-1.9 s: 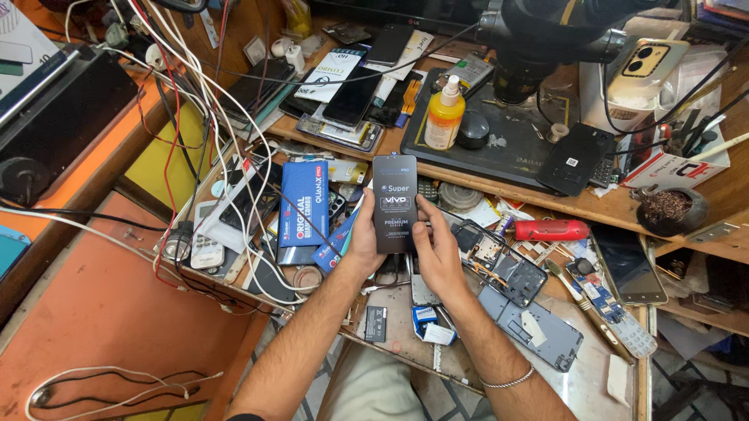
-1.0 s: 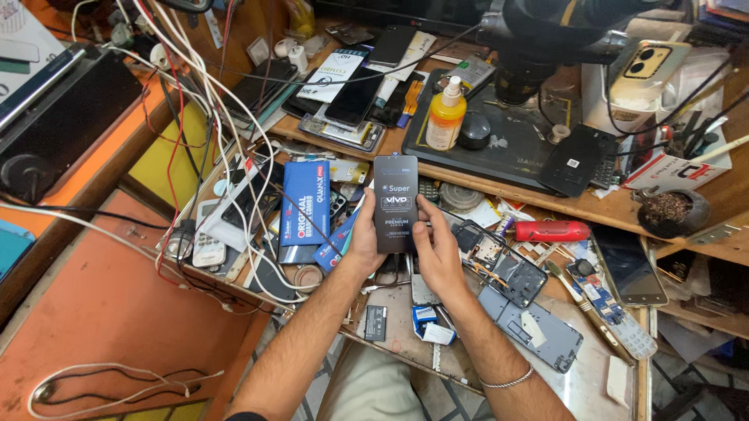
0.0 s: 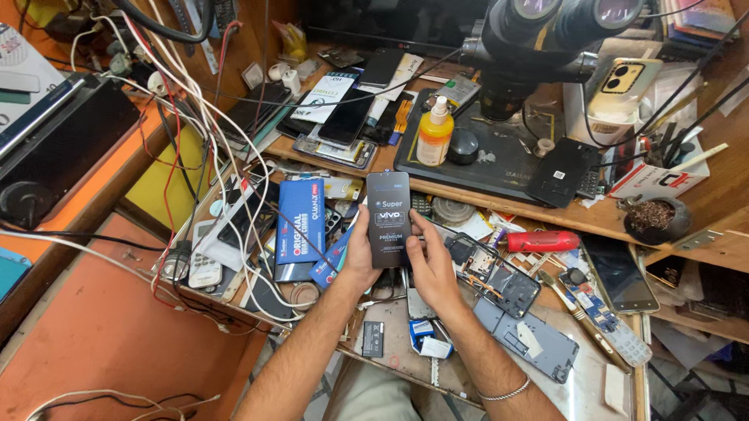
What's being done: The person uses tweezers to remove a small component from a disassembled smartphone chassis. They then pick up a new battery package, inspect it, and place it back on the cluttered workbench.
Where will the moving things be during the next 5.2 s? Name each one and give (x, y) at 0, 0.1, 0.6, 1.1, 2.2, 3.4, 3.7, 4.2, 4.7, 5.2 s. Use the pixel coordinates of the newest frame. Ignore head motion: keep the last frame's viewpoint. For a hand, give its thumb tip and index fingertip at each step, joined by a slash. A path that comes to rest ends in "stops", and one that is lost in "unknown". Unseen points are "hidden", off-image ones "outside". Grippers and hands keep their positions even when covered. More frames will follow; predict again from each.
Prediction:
right hand: (409, 238)/(413, 212) (409, 238)/(412, 212) (390, 260)/(411, 211) stops

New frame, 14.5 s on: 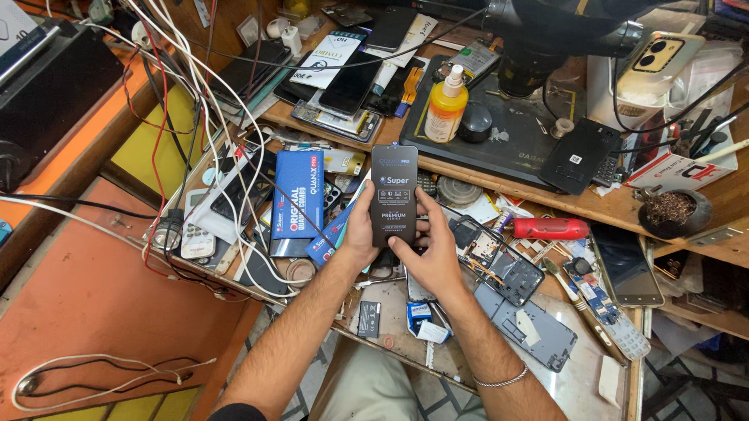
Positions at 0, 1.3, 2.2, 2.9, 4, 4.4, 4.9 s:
black smartphone with printed screen film: (394, 196) (394, 197) (394, 197) (382, 191) (367, 200) (360, 199) (377, 195)
left hand: (366, 180)/(416, 188) (366, 180)/(414, 188) (365, 180)/(415, 188) (361, 181)/(403, 181) (359, 178)/(401, 174) (334, 176)/(393, 168) (373, 182)/(374, 167)
right hand: (393, 242)/(419, 189) (393, 242)/(419, 190) (392, 242)/(418, 190) (416, 221)/(429, 194) (363, 286)/(365, 234) (386, 249)/(388, 231) (384, 261)/(394, 265)

